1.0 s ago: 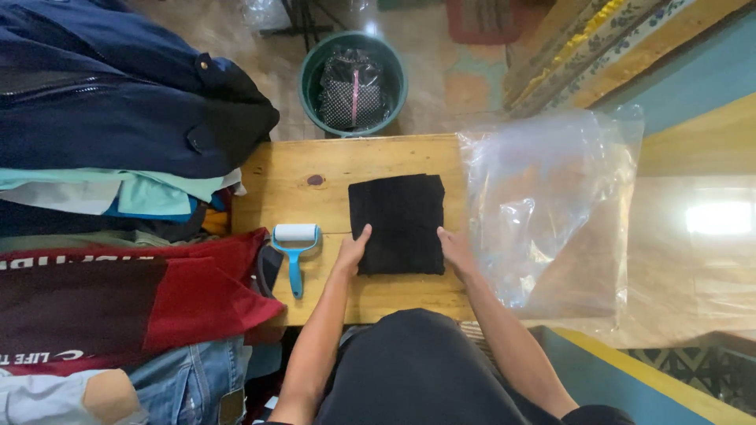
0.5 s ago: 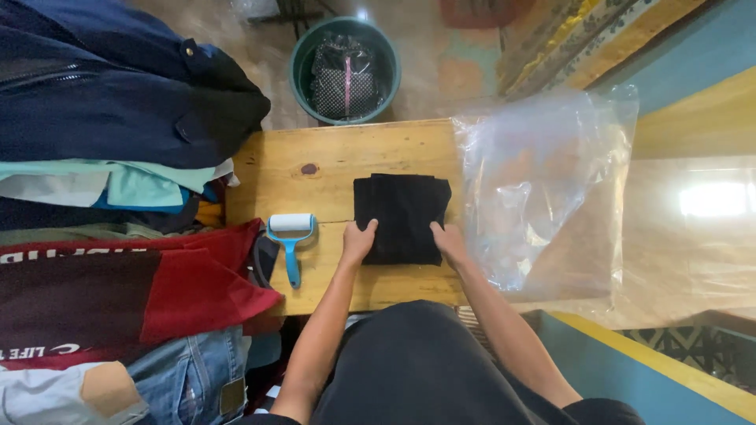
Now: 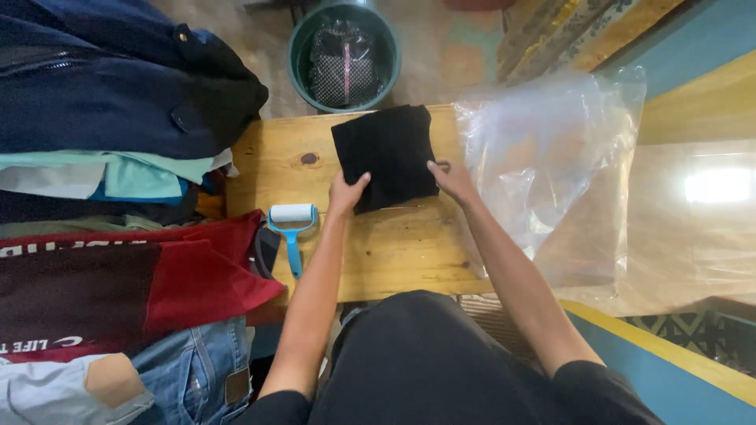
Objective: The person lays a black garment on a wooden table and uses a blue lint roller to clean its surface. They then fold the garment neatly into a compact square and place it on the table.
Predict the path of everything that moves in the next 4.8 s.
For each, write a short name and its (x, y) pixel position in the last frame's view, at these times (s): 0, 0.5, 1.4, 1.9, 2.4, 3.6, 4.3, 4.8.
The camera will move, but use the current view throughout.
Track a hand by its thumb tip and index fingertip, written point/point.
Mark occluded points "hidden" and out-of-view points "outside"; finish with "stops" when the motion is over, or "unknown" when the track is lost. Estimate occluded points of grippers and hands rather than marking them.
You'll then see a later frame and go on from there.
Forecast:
folded black garment: (385, 158) (384, 158) (380, 178) (389, 193) (387, 195) (394, 198) (390, 182) (390, 182)
blue lint roller: (292, 231) (292, 231) (292, 231) (292, 231) (292, 231) (292, 231) (281, 229) (376, 195)
left hand: (369, 173)/(354, 171) (356, 215)/(355, 211) (335, 228)/(342, 229) (363, 229)/(358, 232) (348, 207)/(346, 211) (397, 187)/(388, 156) (295, 261)/(279, 249) (369, 219)/(360, 207)
right hand: (427, 163)/(437, 163) (428, 194)/(430, 191) (436, 215)/(430, 202) (429, 231)/(431, 216) (421, 203)/(426, 203) (400, 179)/(410, 153) (387, 208)/(386, 184) (403, 219)/(407, 194)

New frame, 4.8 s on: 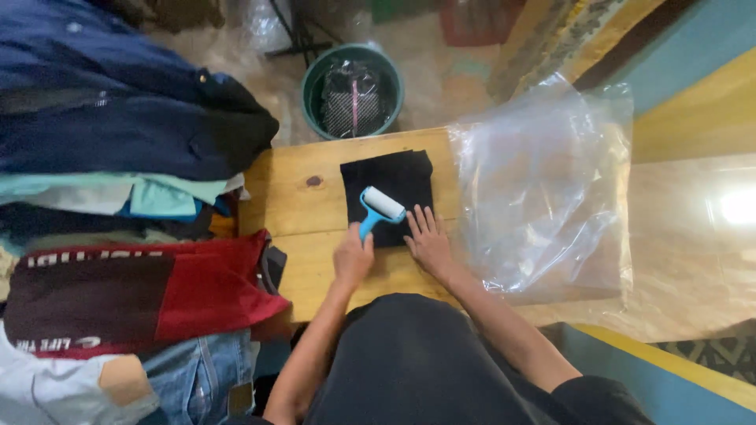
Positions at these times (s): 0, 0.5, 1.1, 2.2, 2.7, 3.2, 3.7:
blue lint roller: (376, 214) (413, 159) (290, 255) (326, 238) (395, 182) (412, 177) (363, 224)
left hand: (370, 236)/(361, 226) (415, 178)/(401, 170) (299, 274)/(287, 270) (334, 263)/(324, 258) (397, 202)/(388, 197) (414, 201)/(404, 195) (366, 246)/(361, 247)
right hand: (404, 237)/(407, 212) (412, 258)/(406, 231) (349, 220)/(334, 209) (407, 226)/(420, 228) (404, 233)/(414, 240) (407, 237)/(410, 246) (408, 237)/(419, 239)

